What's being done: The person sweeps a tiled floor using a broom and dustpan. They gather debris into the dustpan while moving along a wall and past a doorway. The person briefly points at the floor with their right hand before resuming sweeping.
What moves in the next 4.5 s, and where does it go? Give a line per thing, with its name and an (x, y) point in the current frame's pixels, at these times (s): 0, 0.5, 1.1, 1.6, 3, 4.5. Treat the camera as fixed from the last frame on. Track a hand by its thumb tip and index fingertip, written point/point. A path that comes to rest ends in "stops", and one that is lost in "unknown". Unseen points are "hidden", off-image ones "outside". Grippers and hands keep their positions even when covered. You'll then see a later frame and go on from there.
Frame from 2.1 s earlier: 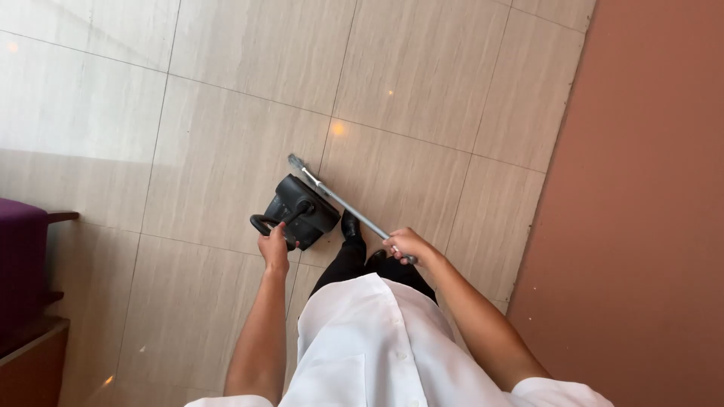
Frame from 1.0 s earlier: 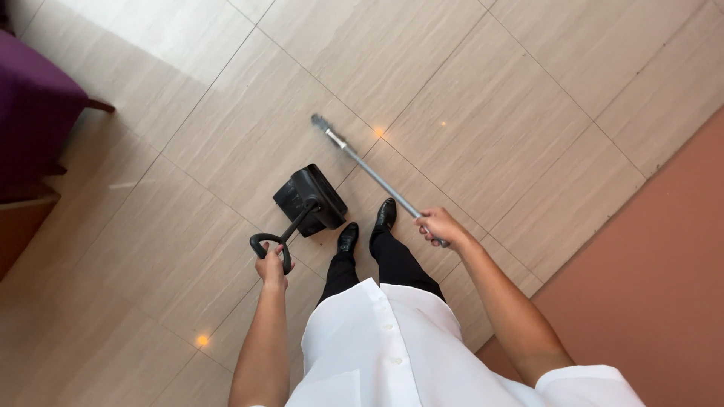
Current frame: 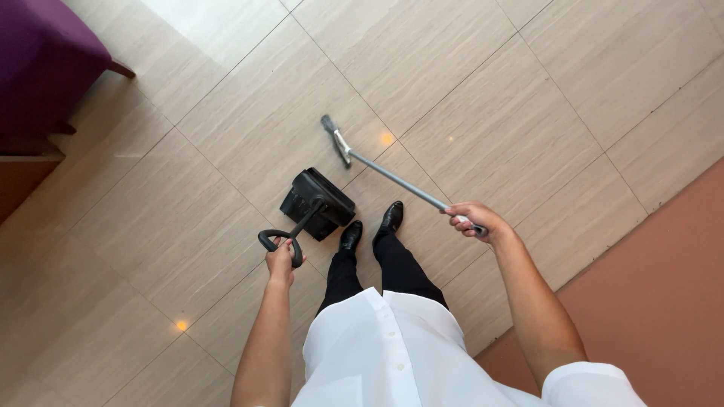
gray broom: (390, 176) (416, 172) (421, 193) (424, 202) (718, 183) outside
black long-handled dustpan: (315, 207) (315, 213) (316, 216) (336, 212) (544, 62) (608, 25)
left hand: (291, 243)/(280, 239) (293, 249)/(281, 244) (299, 252)/(280, 239) (322, 231)/(311, 222) (528, 62)/(514, 58) (589, 36)/(562, 27)
right hand: (447, 211)/(441, 212) (406, 229)/(414, 226) (464, 244)/(459, 242) (417, 244)/(417, 247) (680, 211)/(674, 214) outside/(722, 96)

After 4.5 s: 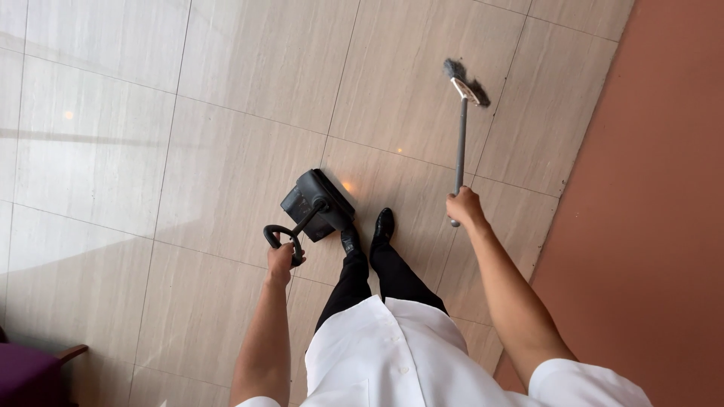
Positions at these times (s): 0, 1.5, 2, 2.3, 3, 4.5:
gray broom: (462, 141) (317, 122) (335, 106) (390, 32) (314, 172) (258, 69)
black long-handled dustpan: (316, 207) (273, 191) (265, 190) (258, 191) (253, 205) (201, 140)
left hand: (291, 248)/(278, 237) (265, 239)/(249, 239) (263, 237)/(248, 235) (261, 233)/(247, 228) (244, 240)/(237, 238) (186, 171)/(181, 175)
right hand: (448, 197)/(453, 196) (347, 157)/(355, 163) (394, 111)/(399, 114) (405, 86)/(408, 92) (365, 170)/(373, 168) (304, 64)/(318, 70)

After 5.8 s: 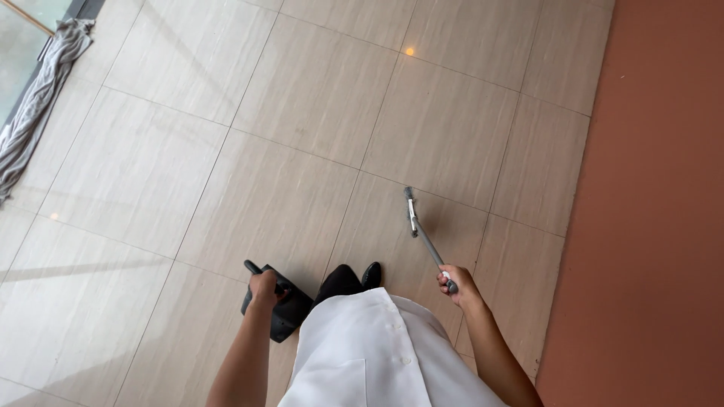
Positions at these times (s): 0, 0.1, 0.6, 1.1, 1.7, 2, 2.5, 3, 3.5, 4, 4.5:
gray broom: (427, 240) (439, 234) (488, 199) (531, 112) (563, 30) (515, 33) outside (494, 22) outside (503, 41) outside
black long-handled dustpan: (283, 305) (298, 287) (371, 183) (415, 101) (442, 50) (442, 46) (444, 34) (445, 34) (440, 45) stops
left hand: (275, 277)/(265, 278) (292, 257)/(284, 258) (361, 165)/(352, 168) (404, 99)/(396, 106) (429, 62)/(410, 66) (433, 56)/(414, 60) (436, 44)/(417, 50) (436, 43)/(418, 49) (433, 53)/(415, 57) stops
right hand: (440, 267)/(441, 270) (450, 264)/(450, 269) (494, 225)/(493, 230) (536, 141)/(535, 147) (557, 59)/(555, 65) (517, 64)/(518, 72) outside/(558, 11) (528, 46)/(519, 61) (569, 19)/(562, 31) (536, 57)/(532, 72) (549, 10)/(544, 23)

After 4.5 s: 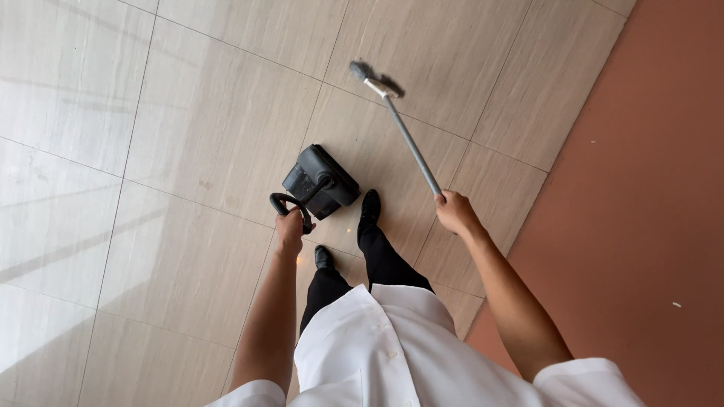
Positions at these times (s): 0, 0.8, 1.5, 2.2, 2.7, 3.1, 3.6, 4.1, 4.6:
gray broom: (405, 132) (397, 151) (391, 163) (431, 108) (346, 62) (338, 168) (389, 158) (481, 198) (554, 178)
black long-handled dustpan: (319, 183) (316, 185) (315, 178) (313, 182) (297, 183) (289, 182) (295, 189) (301, 192) (335, 169)
left hand: (299, 215)/(284, 202) (297, 224)/(282, 209) (300, 219)/(285, 204) (298, 217)/(285, 206) (288, 251)/(271, 245) (274, 236)/(257, 237) (282, 211)/(273, 206) (286, 199)/(285, 201) (309, 144)/(303, 149)
right hand: (439, 197)/(437, 199) (455, 192)/(455, 194) (421, 214)/(425, 213) (451, 166)/(452, 168) (377, 120)/(385, 108) (384, 183)/(387, 181) (429, 204)/(432, 198) (487, 236)/(485, 242) (549, 211)/(548, 217)

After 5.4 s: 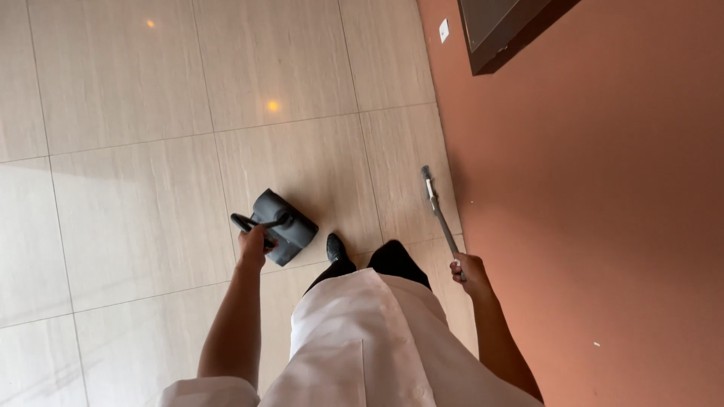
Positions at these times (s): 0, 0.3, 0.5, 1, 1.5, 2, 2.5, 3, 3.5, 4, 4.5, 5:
gray broom: (442, 222) (445, 170) (441, 106) (429, 52) (399, 86) (414, 52) (355, 99) (350, 28) (275, 131) (338, 59) (407, 32) (410, 3)
black long-handled dustpan: (282, 226) (295, 182) (303, 153) (315, 129) (319, 128) (315, 130) (300, 137) (264, 153) (247, 166) (254, 156) (255, 116) outside
left hand: (267, 231)/(262, 230) (281, 193)/(277, 193) (295, 170)/(292, 170) (321, 158)/(320, 158) (327, 148)/(324, 149) (308, 154)/(306, 155) (285, 167)/(282, 170) (256, 207)/(240, 210) (244, 213)/(230, 213) (241, 174)/(235, 177) (219, 109)/(216, 123) outside/(216, 4)
right hand: (455, 253)/(455, 259) (459, 207)/(456, 212) (459, 145)/(456, 152) (445, 87)/(447, 99) (451, 102)/(448, 115) (428, 94)/(429, 102) (405, 109)/(403, 120) (370, 67)/(373, 77) (316, 127)/(324, 137) (381, 81)/(384, 90) (414, 51)/(412, 55) (415, 18)/(414, 21)

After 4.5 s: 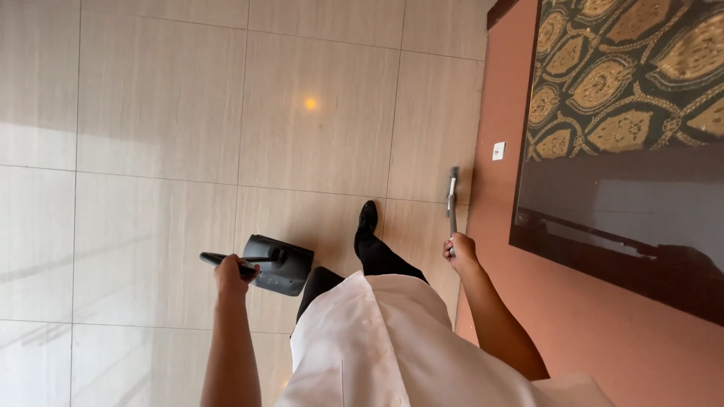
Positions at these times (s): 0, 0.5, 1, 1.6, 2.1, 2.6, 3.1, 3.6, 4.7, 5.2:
gray broom: (452, 213) (465, 180) (475, 124) (493, 0) outside outside outside outside outside outside
black long-handled dustpan: (276, 263) (295, 155) (335, 19) outside outside outside outside outside outside outside
left hand: (241, 261)/(236, 263) (271, 169)/(263, 167) (301, 18)/(294, 22) outside outside outside outside outside outside outside
right hand: (453, 237)/(450, 238) (465, 200)/(463, 200) (475, 145)/(472, 148) (486, 25)/(485, 26) outside outside outside outside outside/(467, 6) outside/(525, 11)

